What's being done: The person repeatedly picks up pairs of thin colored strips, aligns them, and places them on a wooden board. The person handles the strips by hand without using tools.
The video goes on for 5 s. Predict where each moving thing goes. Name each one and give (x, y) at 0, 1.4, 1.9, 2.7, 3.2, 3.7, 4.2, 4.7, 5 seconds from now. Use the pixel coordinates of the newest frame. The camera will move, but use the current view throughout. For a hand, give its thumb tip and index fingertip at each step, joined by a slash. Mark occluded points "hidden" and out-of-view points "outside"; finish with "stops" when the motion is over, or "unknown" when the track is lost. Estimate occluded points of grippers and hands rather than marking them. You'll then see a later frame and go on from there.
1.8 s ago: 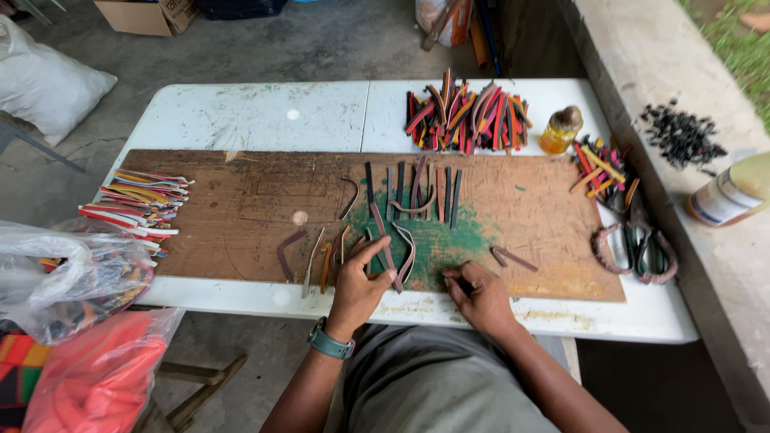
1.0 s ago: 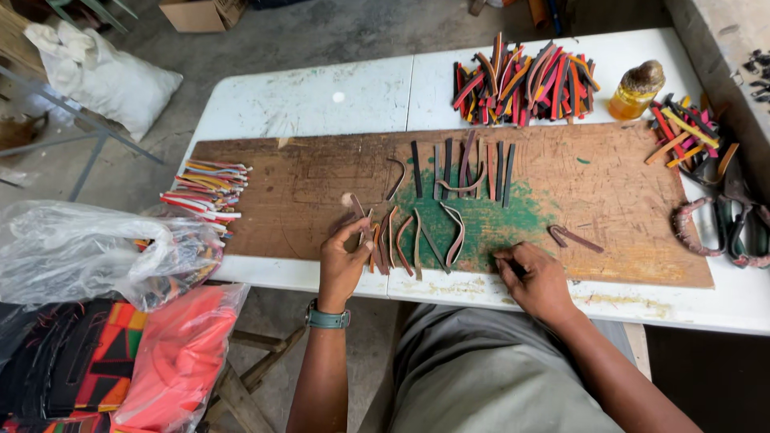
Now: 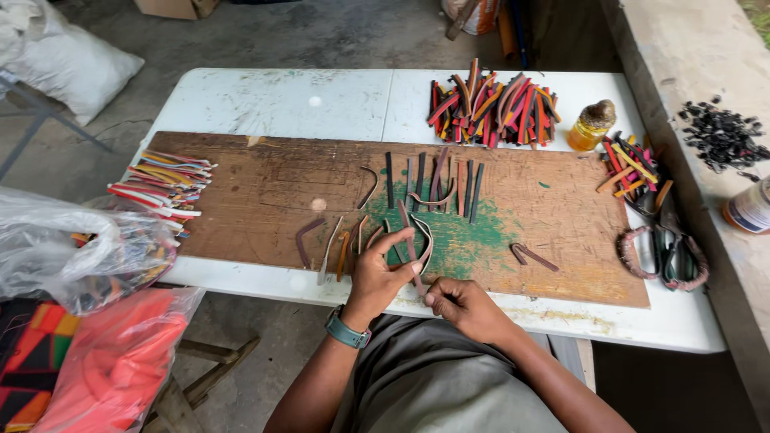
reddish-brown strip: (410, 244) (452, 289) (467, 274) (479, 288) (486, 275) (493, 260) stops
dark gray strip: hidden (469, 285) (487, 302) (548, 241) (529, 250) (508, 255) (508, 260) stops
left hand: (419, 265)/(415, 228) (466, 271)/(463, 264) (471, 270)/(471, 265) (480, 313)/(486, 266) (488, 292)/(490, 252) (495, 287)/(508, 248) (500, 295)/(515, 239) (498, 296)/(510, 236) (495, 297)/(505, 232)
right hand: (430, 296)/(431, 299) (471, 283)/(471, 264) (493, 300)/(488, 296) (544, 276)/(544, 251) (525, 296)/(529, 259) (510, 302)/(511, 262) stops

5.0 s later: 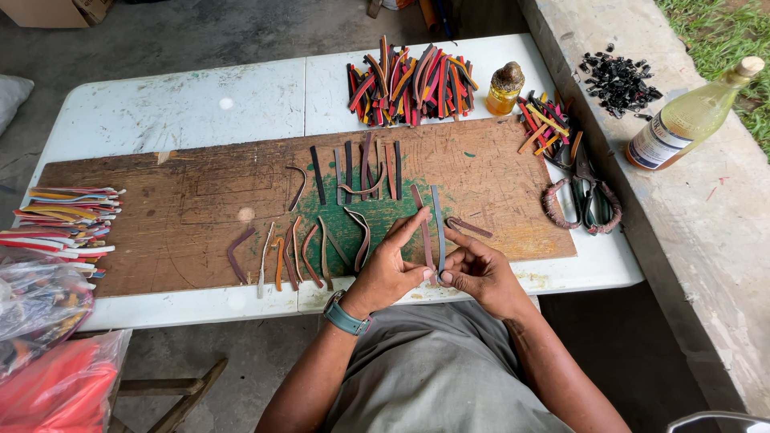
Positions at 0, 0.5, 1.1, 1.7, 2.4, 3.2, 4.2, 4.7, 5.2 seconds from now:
reddish-brown strip: (425, 235) (425, 236) (429, 241) (425, 236) (421, 241) (422, 245) (422, 246) (423, 255) (423, 258)
dark gray strip: (440, 233) (438, 234) (436, 250) (434, 248) (431, 267) (429, 261) (429, 246) (433, 258) (431, 260)
left hand: (428, 271)/(427, 206) (431, 269)/(422, 205) (431, 275)/(429, 214) (429, 261)/(420, 210) (424, 264)/(422, 211) (422, 269)/(427, 218) (421, 261)/(428, 219) stops
right hand: (446, 278)/(445, 231) (443, 279)/(443, 235) (444, 275)/(442, 237) (442, 266)/(450, 239) (441, 270)/(434, 261) (435, 267)/(433, 264) (433, 266)/(437, 266) (438, 259)/(436, 258) (436, 260)/(436, 262)

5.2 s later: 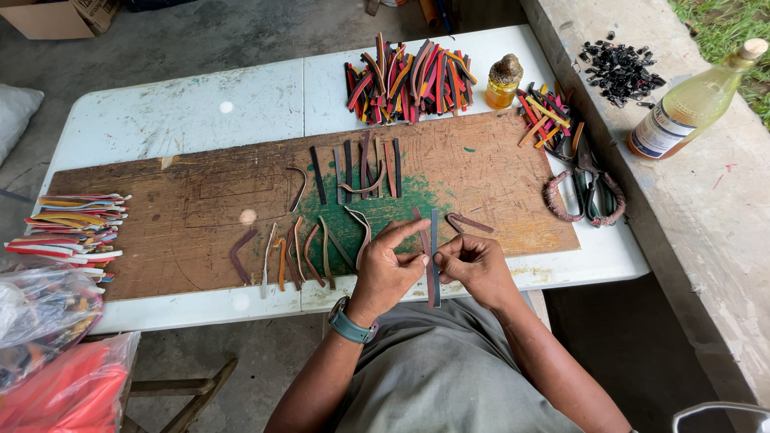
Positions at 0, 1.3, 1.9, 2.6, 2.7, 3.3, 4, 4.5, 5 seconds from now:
reddish-brown strip: (426, 255) (438, 281) (427, 284) (432, 293) (432, 291) (435, 291) (436, 292) (447, 270) (446, 263)
dark gray strip: (434, 256) (443, 275) (434, 283) (438, 292) (438, 291) (441, 291) (443, 291) (453, 270) (452, 263)
left hand: (425, 256)/(429, 219) (432, 261)/(437, 235) (429, 248)/(431, 235) (430, 255)/(434, 246) (429, 250)/(432, 241) (433, 250)/(435, 241) (439, 244)/(437, 237) (439, 240)/(430, 220) (439, 227)/(423, 214)
right hand: (440, 257)/(440, 259) (445, 253)/(444, 250) (445, 253)/(443, 253) (445, 252)/(442, 245) (445, 251)/(442, 245) (448, 251)/(445, 249) (449, 251)/(448, 244) (460, 242)/(456, 233) (449, 254)/(452, 251)

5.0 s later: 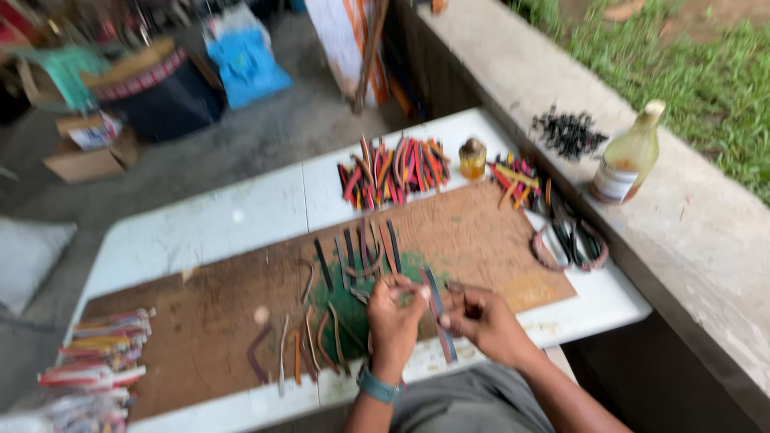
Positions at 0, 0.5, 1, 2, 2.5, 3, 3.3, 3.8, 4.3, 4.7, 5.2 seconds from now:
reddish-brown strip: (436, 315) (432, 288) (412, 277) (400, 276) (403, 282) (408, 284) (405, 275) (405, 273) (403, 274) (406, 279) (410, 286)
dark gray strip: (442, 314) (438, 287) (416, 276) (404, 274) (407, 280) (413, 282) (409, 273) (410, 271) (407, 272) (411, 278) (414, 284)
left hand: (423, 281)/(407, 271) (430, 288)/(410, 264) (415, 287)/(394, 246) (407, 281)/(392, 254) (406, 280)/(391, 257) (407, 280)/(395, 259) stops
right hand: (437, 305)/(440, 303) (443, 304)/(439, 285) (430, 336)/(424, 305) (415, 320)/(411, 288) (421, 324)/(413, 294) (423, 297)/(421, 293) (423, 299)/(421, 297) (421, 297)/(418, 295) (419, 297)/(415, 294) (411, 331)/(412, 294) (420, 331)/(421, 303)

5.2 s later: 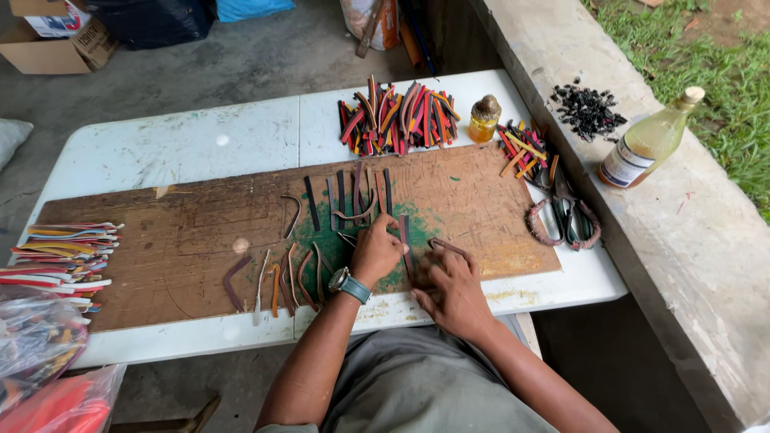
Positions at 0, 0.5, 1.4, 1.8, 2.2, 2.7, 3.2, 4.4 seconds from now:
black strip: (387, 192) (387, 192) (387, 192) (387, 192) (383, 197) (430, 205) (415, 243) (416, 253)
tan strip: (260, 285) (260, 285) (260, 285) (260, 285) (260, 285) (260, 285) (260, 262) (409, 267)
left hand: (405, 245)/(396, 226) (408, 248)/(400, 241) (379, 112)/(370, 124) (244, 245)/(239, 238) (219, 270)/(213, 264) (232, 269)/(227, 265) (260, 275)/(254, 276) (412, 285)/(412, 238)
right hand: (413, 294)/(417, 267) (411, 300)/(417, 276) (453, 275)/(456, 265) (431, 239)/(426, 228) (395, 189)/(382, 183) (436, 204)/(435, 198) (425, 262)/(426, 237) (424, 282)/(426, 242)

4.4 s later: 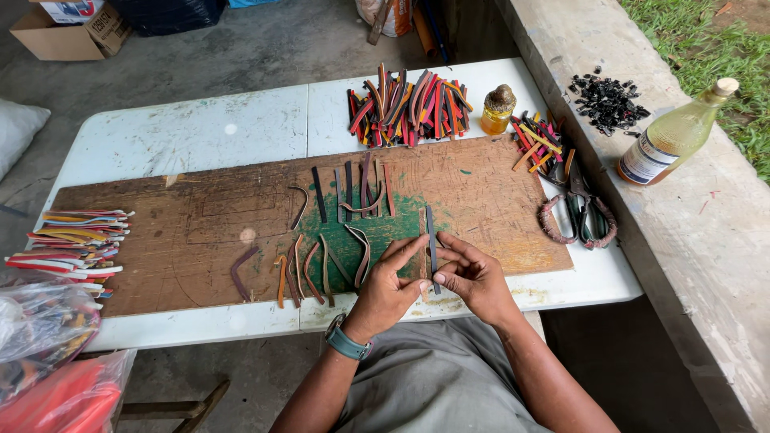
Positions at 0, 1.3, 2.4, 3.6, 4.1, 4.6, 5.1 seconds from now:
black strip: (432, 248) (425, 246) (431, 239) (429, 253) (425, 265) (432, 270) (430, 271)
tan strip: (423, 262) (415, 237) (429, 237) (424, 251) (420, 259) (419, 262) (423, 265)
left hand: (427, 282)/(428, 232) (422, 271)/(417, 223) (422, 272)/(416, 218) (424, 272)/(410, 237) (423, 270)/(413, 234) (419, 270)/(415, 249) (424, 273)/(415, 249)
right hand: (439, 278)/(442, 236) (441, 281)/(444, 245) (434, 281)/(438, 259) (437, 278)/(438, 271) (431, 286)/(433, 284) (439, 277)/(437, 272) (435, 280)/(436, 277)

